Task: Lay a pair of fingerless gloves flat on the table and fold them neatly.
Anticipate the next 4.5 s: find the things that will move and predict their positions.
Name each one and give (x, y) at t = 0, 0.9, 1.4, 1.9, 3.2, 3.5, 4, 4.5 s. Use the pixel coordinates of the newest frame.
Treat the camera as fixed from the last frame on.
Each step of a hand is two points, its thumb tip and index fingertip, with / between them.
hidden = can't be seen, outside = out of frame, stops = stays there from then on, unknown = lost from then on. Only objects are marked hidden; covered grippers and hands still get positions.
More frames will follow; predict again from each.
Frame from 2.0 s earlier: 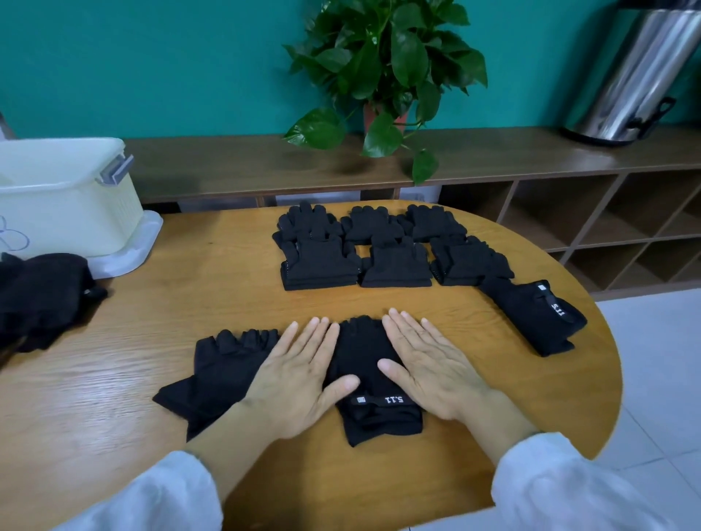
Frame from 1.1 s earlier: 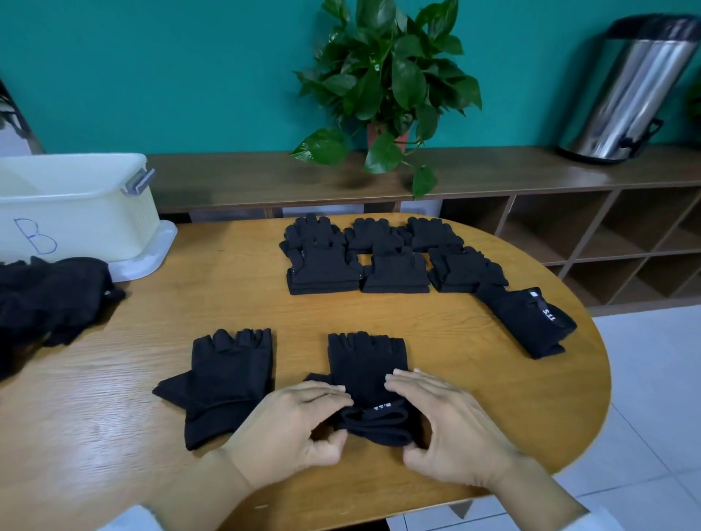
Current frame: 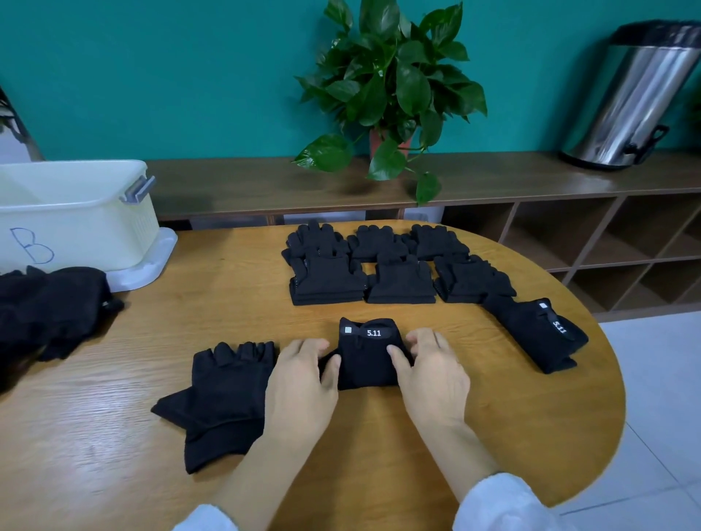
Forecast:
pair of black fingerless gloves: (367, 354) (415, 367) (474, 349) (479, 341) (492, 333) stops
black fingerless glove: (225, 402) (225, 402) (225, 402) (225, 402) (241, 391) (264, 380) stops
black fingerless glove: (72, 307) (72, 307) (72, 307) (72, 307) (72, 307) (72, 307) (72, 307) (85, 314)
left hand: (336, 351)/(326, 337) (406, 386)/(407, 344) (465, 356)/(469, 324) (471, 337)/(476, 312) (211, 423)/(225, 367) (245, 399)/(248, 351) (26, 382)/(37, 334) (26, 274)/(33, 272)
right hand: (392, 343)/(407, 336) (435, 391)/(436, 371) (489, 372)/(498, 360) (494, 361)/(498, 349) (243, 408)/(260, 404) (270, 375)/(271, 342) (108, 359)/(113, 325) (60, 281)/(75, 286)

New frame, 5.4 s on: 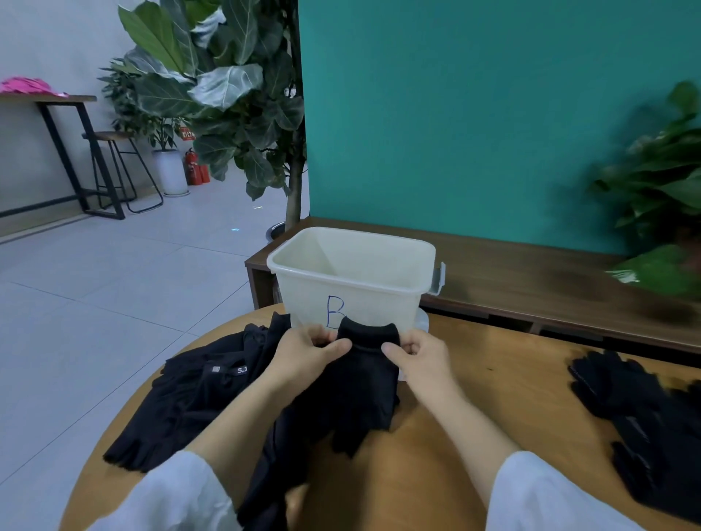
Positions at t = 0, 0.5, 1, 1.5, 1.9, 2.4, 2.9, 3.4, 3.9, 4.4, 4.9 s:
black fingerless glove: (364, 378) (477, 448) outside outside outside outside outside outside outside outside outside
left hand: (349, 343)/(345, 348) (455, 402)/(438, 407) outside outside outside (651, 473)/(653, 449) outside outside outside outside/(647, 510) outside
right hand: (384, 348)/(393, 355) (507, 387)/(520, 402) outside outside outside outside outside outside outside outside outside

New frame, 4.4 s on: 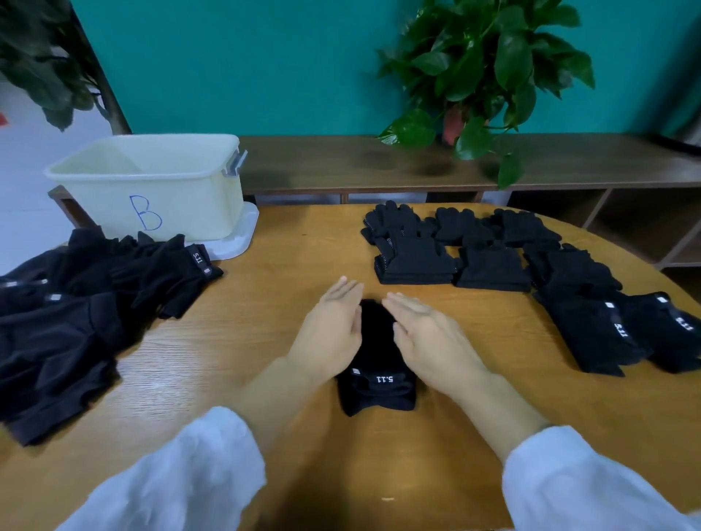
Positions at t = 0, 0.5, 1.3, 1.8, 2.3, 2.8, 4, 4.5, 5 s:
black fingerless glove: (377, 401) (377, 401) (377, 401) (373, 384) (368, 327) (376, 323) (512, 350) (521, 329) (527, 324)
black fingerless glove: (376, 353) (376, 353) (376, 353) (371, 348) (367, 297) (375, 295) hidden hidden hidden
left hand: (350, 302)/(359, 275) (357, 346)/(350, 302) (348, 408)/(357, 363) (348, 382)/(352, 362) (345, 324)/(328, 318) (361, 322)/(357, 287) (454, 345)/(504, 327) (466, 315)/(511, 296) (526, 358)/(508, 301)
right hand: (397, 319)/(382, 288) (380, 347)/(383, 302) (384, 415)/(380, 349) (391, 379)/(387, 351) (389, 309)/(405, 316) (388, 320)/(389, 287) (519, 381)/(528, 364) (522, 356)/(534, 342) (532, 369)/(533, 346)

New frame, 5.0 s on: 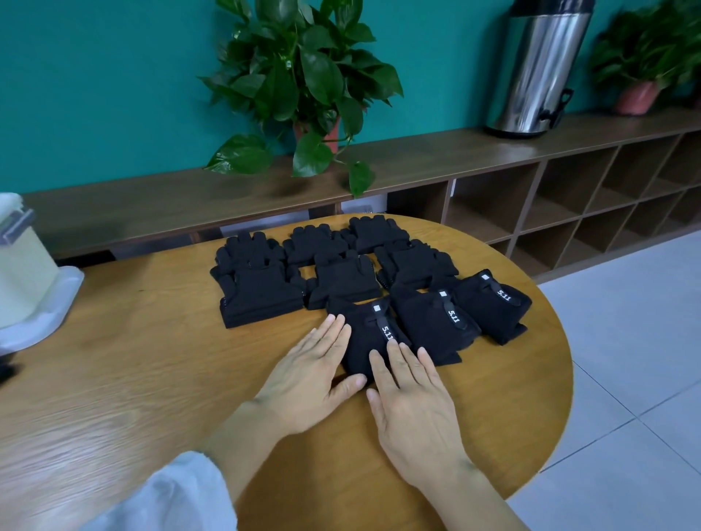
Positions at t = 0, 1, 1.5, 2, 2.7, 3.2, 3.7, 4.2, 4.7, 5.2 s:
black fingerless glove: outside outside outside outside (4, 386) outside (48, 362) (67, 318) (48, 356) (134, 361)
left hand: (365, 374)/(350, 316) (12, 484)/(36, 395) outside outside outside outside outside outside outside (59, 333)/(73, 316)
right hand: (376, 384)/(382, 355) (207, 432)/(194, 388) (21, 446)/outside outside (61, 408)/(29, 372) (11, 354)/(23, 346) (54, 308)/(44, 299) (42, 287)/(40, 288) (44, 309)/(27, 292) (135, 317)/(131, 318)

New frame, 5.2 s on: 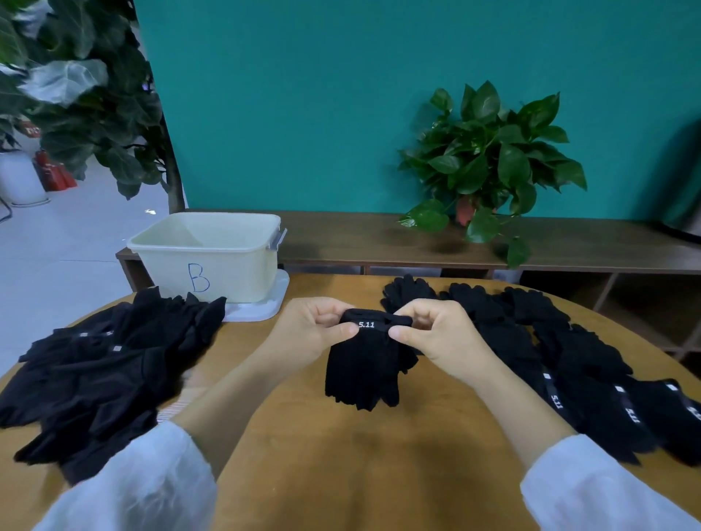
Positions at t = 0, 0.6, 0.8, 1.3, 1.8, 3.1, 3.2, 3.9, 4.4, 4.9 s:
black fingerless glove: (367, 358) (389, 418) (389, 442) (381, 433) stops
black fingerless glove: hidden (126, 379) (126, 379) (126, 379) (126, 379) (126, 379) (126, 379) (134, 355) (204, 348) (329, 342)
left hand: (354, 327)/(365, 318) (368, 458)/(382, 438) (361, 504)/(382, 476) (385, 472)/(374, 405) (376, 446)/(363, 389) (143, 355)/(149, 332) (150, 355)/(154, 336) (135, 323)/(137, 325) (186, 309)/(191, 314) (299, 309)/(304, 305)
right hand: (392, 329)/(392, 329) (405, 465)/(408, 450) (412, 518)/(410, 496) (386, 468)/(391, 411) (389, 445)/(393, 403) (161, 375)/(174, 372) (157, 372)/(173, 369) (162, 353)/(176, 335) (247, 316)/(245, 307) (363, 310)/(357, 317)

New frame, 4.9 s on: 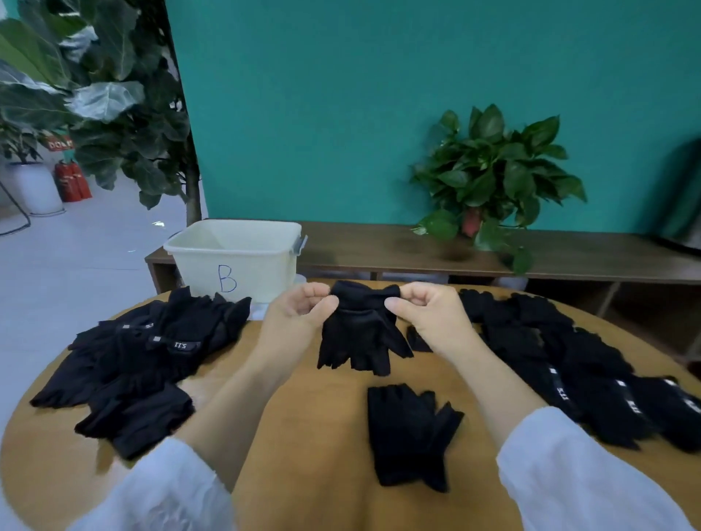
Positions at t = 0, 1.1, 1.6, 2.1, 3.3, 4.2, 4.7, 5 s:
black fingerless glove: (409, 436) (409, 436) (409, 436) (409, 436) (409, 436) (409, 436) (410, 488) (408, 435)
black fingerless glove: (361, 326) (412, 347) (408, 398) (405, 421) (410, 432) (410, 432) (412, 435) (412, 411)
left hand: (333, 298)/(338, 295) (393, 339)/(398, 336) (388, 410)/(396, 405) (392, 465)/(394, 440) (416, 446)/(400, 390) (409, 505)/(407, 451) (394, 494)/(409, 456) (394, 428)/(401, 413)
right hand: (389, 302)/(384, 307) (431, 335)/(430, 340) (434, 399)/(427, 396) (450, 460)/(429, 448) (408, 442)/(409, 394) (418, 501)/(418, 432) (442, 471)/(428, 437) (434, 434)/(434, 419)

